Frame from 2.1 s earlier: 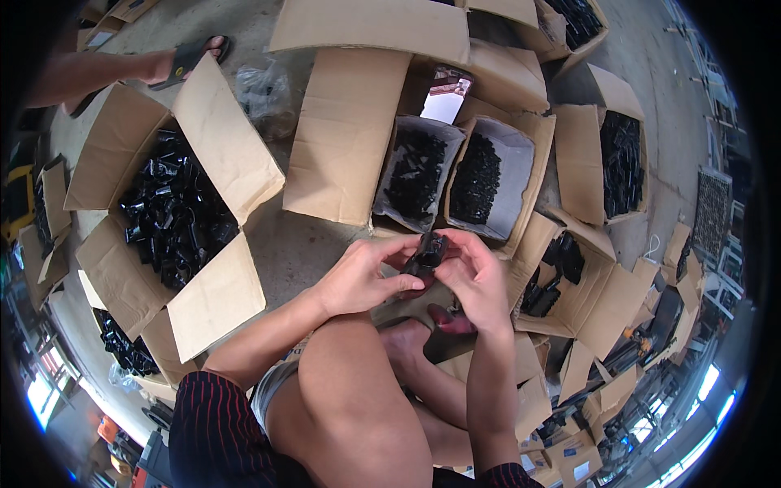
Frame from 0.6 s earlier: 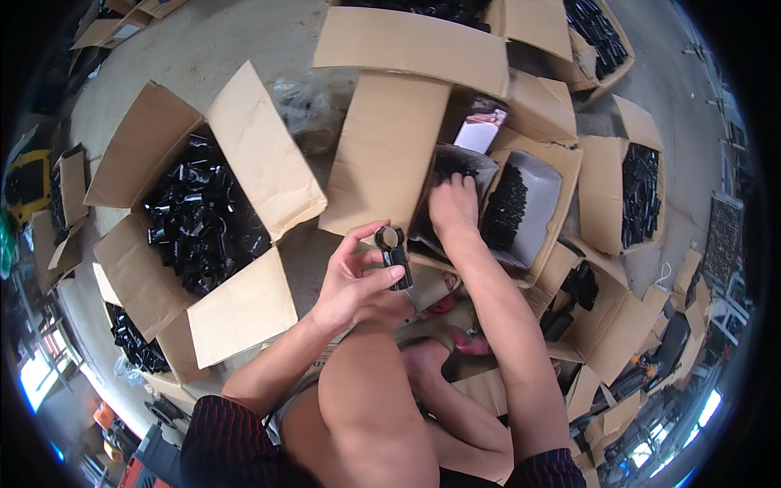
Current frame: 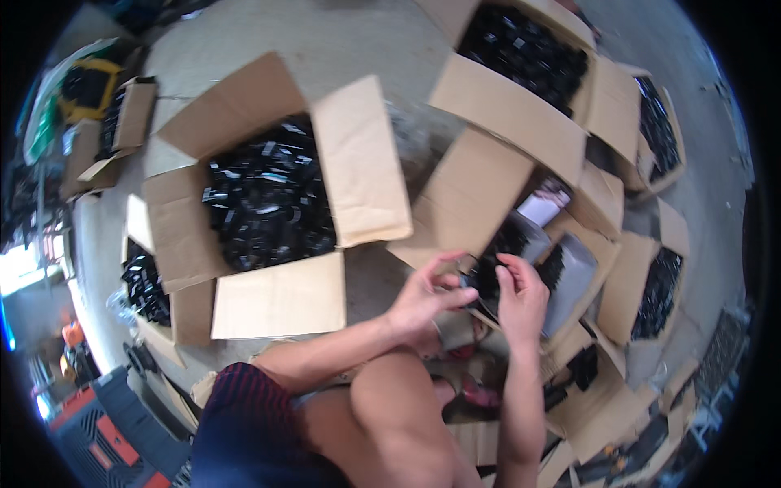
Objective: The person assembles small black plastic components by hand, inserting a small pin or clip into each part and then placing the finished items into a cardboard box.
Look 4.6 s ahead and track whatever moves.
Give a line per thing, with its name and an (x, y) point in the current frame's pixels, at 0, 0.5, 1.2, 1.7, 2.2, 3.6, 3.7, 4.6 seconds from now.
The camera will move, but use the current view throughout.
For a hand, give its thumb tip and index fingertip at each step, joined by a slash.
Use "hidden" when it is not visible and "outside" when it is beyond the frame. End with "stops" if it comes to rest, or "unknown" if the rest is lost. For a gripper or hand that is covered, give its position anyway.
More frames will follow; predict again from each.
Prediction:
black ring clamp: (478, 278) (483, 292) (502, 306) (491, 289) (495, 292) (497, 291) (500, 291) (494, 295)
left hand: (469, 295)/(463, 252) (483, 317)/(484, 263) (490, 321)/(499, 289) (487, 310)/(486, 294) (489, 316)/(487, 294) (495, 321)/(490, 292) (496, 322)/(490, 292) (489, 329)/(486, 295)
right hand: (499, 272)/(501, 255) (498, 302)/(502, 302) (499, 311)/(500, 301) (516, 298)/(522, 292) (518, 291)/(521, 293) (509, 300)/(510, 303) (511, 298)/(509, 307) (504, 306)/(505, 311)

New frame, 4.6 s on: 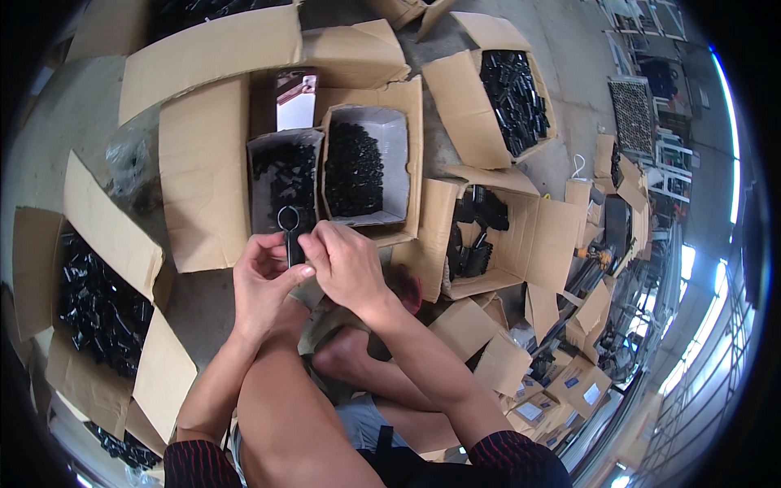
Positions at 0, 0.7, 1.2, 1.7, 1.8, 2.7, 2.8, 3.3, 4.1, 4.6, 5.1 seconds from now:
black ring clamp: hidden hidden hidden hidden (490, 241) (345, 285) (345, 288) (348, 298) (332, 280) (326, 289) (325, 302)
left hand: (312, 269)/(288, 238) (293, 265)/(283, 241) (85, 309)/(89, 294) (101, 311)/(93, 298) (111, 299)/(100, 284) (319, 254)/(356, 278) (316, 258)/(346, 274) (324, 303)/(341, 290) (322, 311)/(325, 256) (321, 323)/(323, 262) (321, 328)/(329, 271)
right hand: (307, 238)/(318, 239) (337, 234)/(342, 255) (501, 250)/(500, 247) (489, 248)/(488, 244) (495, 248)/(498, 242) (369, 272)/(360, 259) (366, 279)/(355, 265) (362, 285)/(363, 257) (348, 286)/(351, 258) (333, 298)/(336, 266) (331, 306)/(332, 272)

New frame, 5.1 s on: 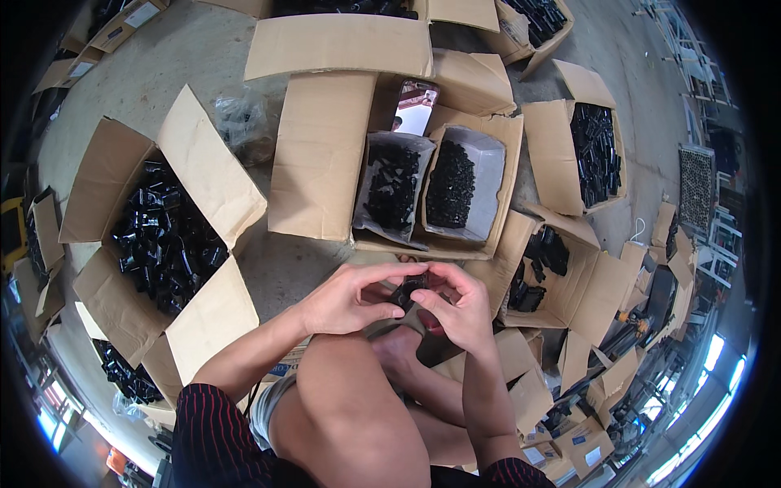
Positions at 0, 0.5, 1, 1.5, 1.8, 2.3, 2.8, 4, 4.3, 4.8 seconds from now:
black ring clamp: (409, 292) (401, 287) (364, 265) (358, 258) (363, 240) (392, 256) (409, 242) (397, 222) stops
small black bolt: hidden hidden hidden hidden (399, 221) (407, 256) hidden hidden hidden hidden
left hand: (399, 314)/(422, 264) (396, 312)/(410, 263) (368, 286)/(359, 237) (364, 277)/(353, 231) (365, 256)/(348, 210) (392, 283)/(382, 231) (396, 259)/(397, 220) (396, 238)/(394, 233) (402, 241)/(397, 237) (404, 244)/(396, 238)
right hand: (413, 296)/(420, 267) (409, 289)/(411, 263) (398, 170)/(404, 168) (396, 167)/(400, 165) (397, 225)/(403, 222) (409, 262)/(412, 258) (409, 249)/(408, 239) (419, 228)/(423, 217) (416, 232)/(419, 222) (415, 233)/(420, 224)

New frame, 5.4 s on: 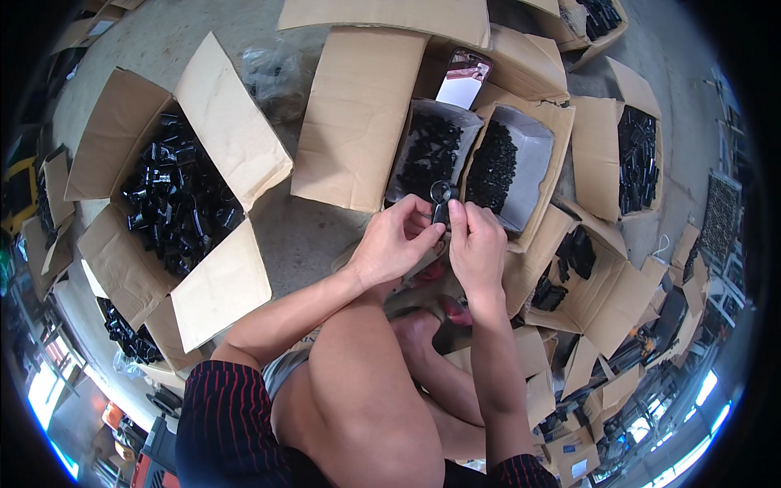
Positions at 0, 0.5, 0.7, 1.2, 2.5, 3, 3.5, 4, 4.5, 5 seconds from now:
black ring clamp: (441, 205) (438, 205) (441, 203) (314, 194) hidden hidden hidden hidden hidden hidden
black ring clamp: hidden hidden hidden hidden (551, 280) (570, 283) (480, 233) (449, 242) (444, 247) (434, 255)
left hand: (440, 228)/(428, 217) (435, 228)/(430, 218) (434, 229)/(430, 218) (304, 212)/(314, 201) (256, 212)/(260, 200) (438, 243)/(442, 223) (478, 243)/(477, 237) (438, 260)/(449, 216) (429, 278)/(446, 218) (426, 283)/(443, 229)
right hand: (449, 209)/(459, 220) (450, 217)/(458, 219) (453, 218)/(460, 224) (577, 263)/(573, 266) (553, 279)/(556, 284) (577, 284)/(588, 267) (497, 247)/(507, 213) (456, 247)/(469, 217) (450, 258)/(463, 223) (437, 260)/(450, 225)

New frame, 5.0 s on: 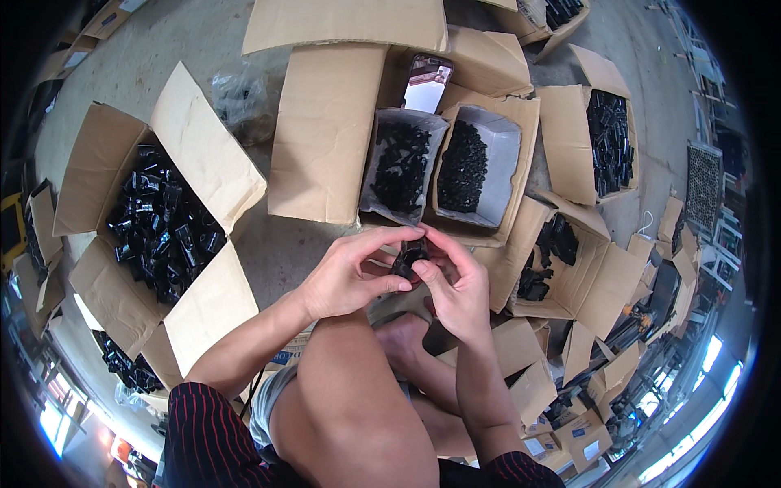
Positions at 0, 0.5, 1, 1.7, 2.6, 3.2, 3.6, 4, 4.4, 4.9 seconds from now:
black ring clamp: (410, 259) (369, 248) (358, 218) (392, 232) (421, 241) (400, 224) (392, 221) (390, 225) (395, 221) (395, 218)
left hand: (405, 287)/(416, 232) (373, 269)/(364, 215) (367, 238)/(350, 185) (399, 259)/(389, 196) (416, 272)/(420, 214) (390, 238)/(394, 220) (387, 237)/(386, 220) (385, 242)/(382, 224) (389, 238)/(388, 221) (393, 235)/(385, 219)
right hand: (414, 264)/(423, 228) (410, 158)/(410, 154) (401, 146)/(400, 141) (416, 229)/(414, 225) (426, 251)/(437, 243) (410, 230)/(409, 211) (479, 189)/(475, 185) (466, 199)/(470, 188) (464, 203)/(467, 196) (454, 206)/(457, 203)

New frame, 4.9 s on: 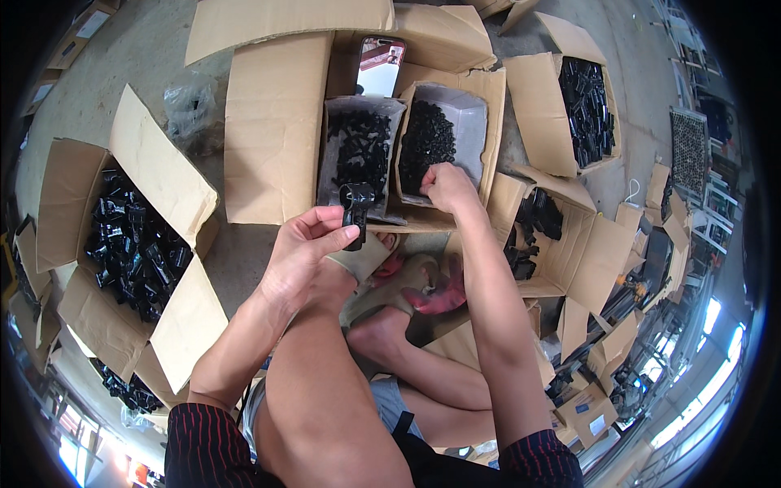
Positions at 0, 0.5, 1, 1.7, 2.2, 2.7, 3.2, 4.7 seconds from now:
left hand: (354, 230)/(346, 214) (352, 230)/(345, 215) (355, 227)/(345, 213) (361, 227)/(349, 208) (364, 231)/(348, 212) (359, 234)/(342, 216) (352, 229)/(338, 211) (143, 242)/(126, 230)
right hand: (426, 191)/(428, 187) (428, 193)/(430, 185) (432, 176)/(430, 170) (377, 216)/(380, 208) (372, 206)/(379, 215) (362, 217)/(378, 219) (370, 214)/(380, 218) (538, 243)/(540, 246)

